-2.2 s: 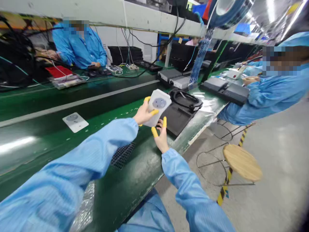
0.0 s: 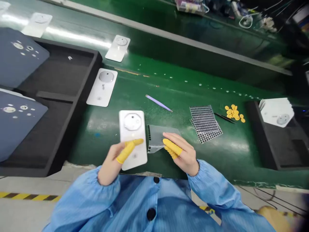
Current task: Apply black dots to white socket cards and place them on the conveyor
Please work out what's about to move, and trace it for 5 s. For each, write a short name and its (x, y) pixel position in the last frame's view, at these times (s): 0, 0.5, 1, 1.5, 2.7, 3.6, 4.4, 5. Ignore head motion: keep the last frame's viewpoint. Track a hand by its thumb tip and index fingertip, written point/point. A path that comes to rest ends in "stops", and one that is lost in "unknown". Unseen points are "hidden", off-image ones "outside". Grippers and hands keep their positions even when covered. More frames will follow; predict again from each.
white socket card: (133, 139) (146, 142) (146, 141) (123, 141) (148, 143) hidden (143, 160) (134, 154)
clear film sheet with black dots: (163, 139) (165, 138) (165, 136) (164, 135) (167, 132) (165, 137) (167, 137) (156, 125)
left hand: (133, 146)/(134, 142) (155, 150)/(155, 147) (148, 156)/(155, 149) (130, 153)/(118, 130) (154, 158)/(142, 134) unknown
right hand: (169, 148)/(164, 141) (165, 154)/(159, 148) (159, 151)/(150, 148) (157, 145)/(154, 144) (154, 152)/(149, 138) (160, 142)/(157, 134) (156, 146)/(151, 143) (152, 148)/(142, 142)

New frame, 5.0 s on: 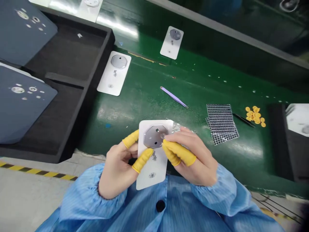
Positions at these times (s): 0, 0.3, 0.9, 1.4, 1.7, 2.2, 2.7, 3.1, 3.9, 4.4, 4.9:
white socket card: (153, 153) (159, 160) (161, 156) (168, 157) (170, 152) (186, 155) (262, 160) (257, 160) stops
white socket card: (172, 43) (172, 43) (172, 43) (172, 43) (172, 43) (172, 43) (172, 43) (219, 28) (144, 118) (157, 143) (158, 144)
clear film sheet with black dots: (178, 128) (178, 128) (178, 128) (178, 128) (178, 128) (178, 128) (178, 128) (178, 128) (182, 133) stops
left hand: (153, 153)/(151, 133) (157, 158)/(165, 148) (159, 155)/(159, 159) (168, 148)/(172, 140) (168, 147)/(172, 145) (166, 136)/(172, 133) (154, 125)/(153, 121) (159, 125)/(159, 127) (146, 110)/(114, 88) (168, 142)/(170, 139) (159, 142)/(166, 140)
right hand: (172, 148)/(164, 142) (167, 164)/(160, 148) (163, 156)/(158, 143) (176, 143)/(186, 125) (174, 144)/(186, 124) (189, 138)/(196, 120) (256, 138)/(263, 131) (189, 59)/(209, 49) (158, 149)/(166, 121) (174, 145)/(170, 139) (170, 138)/(166, 135)

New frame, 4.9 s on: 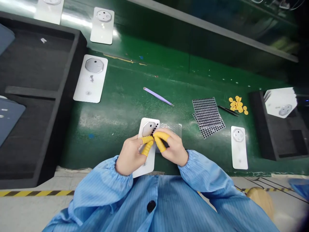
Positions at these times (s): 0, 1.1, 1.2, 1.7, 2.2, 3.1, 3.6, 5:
white socket card: (146, 147) (146, 154) (147, 153) (148, 149) (146, 151) (125, 144) (148, 156) (131, 148)
left hand: (147, 144)/(155, 141) (145, 156)/(139, 130) (146, 156)/(142, 132) (149, 150)/(145, 132) (151, 145)/(146, 137) (129, 136)/(119, 117) (150, 145)/(156, 139) (122, 144)/(109, 119)
right hand: (157, 140)/(152, 137) (153, 157)/(147, 145) (155, 157)/(149, 146) (158, 151)/(151, 137) (158, 144)/(163, 127) (162, 139)/(157, 134) (158, 142)/(151, 136) (165, 135)/(162, 130)

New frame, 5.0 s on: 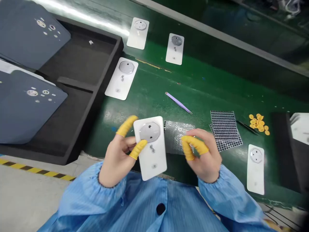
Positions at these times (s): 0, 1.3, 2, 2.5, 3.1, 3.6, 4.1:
white socket card: (151, 147) (180, 159) (272, 161) (263, 167) stops
white socket card: (175, 49) (175, 49) (175, 49) (175, 49) (201, 54) hidden hidden
left hand: (144, 142)/(135, 117) (168, 148)/(170, 144) unknown
right hand: (185, 141)/(185, 136) (178, 143)/(189, 122) (238, 149)/(250, 134) (241, 127)/(244, 116) (191, 67)/(202, 57) unknown

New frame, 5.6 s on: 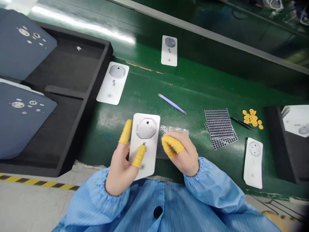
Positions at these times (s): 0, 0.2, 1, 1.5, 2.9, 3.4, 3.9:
white socket card: (144, 145) (152, 150) (154, 147) (154, 149) (136, 149) (153, 156) (154, 156)
left hand: (145, 151)/(131, 125) (156, 159)/(141, 129) (153, 148)/(137, 123) (159, 146)/(160, 140) (137, 145)/(137, 131) (147, 161)/(156, 147) (148, 159)/(153, 152)
right hand: (166, 144)/(161, 138) (160, 151)/(151, 146) (172, 147)/(173, 132) (172, 145)/(168, 138) (167, 138)/(164, 135) (157, 161)/(151, 146) (157, 154)/(149, 142)

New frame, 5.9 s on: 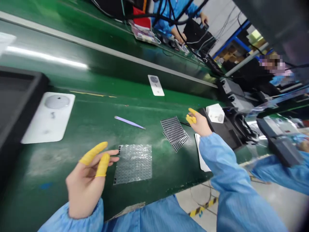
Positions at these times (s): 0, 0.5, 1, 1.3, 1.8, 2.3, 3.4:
white socket card: (156, 86) (156, 85) (134, 125) (104, 180) (113, 180) (112, 179) (100, 181)
clear film sheet with black dots: (134, 164) (134, 164) (133, 157) (136, 152) (136, 157) (135, 159) (130, 153)
right hand: (184, 118)/(186, 109) (157, 92)/(163, 86) (118, 176)/(119, 161) (128, 166)/(123, 163) (129, 164)/(118, 161) (128, 165)/(118, 160) (118, 180)/(107, 175)

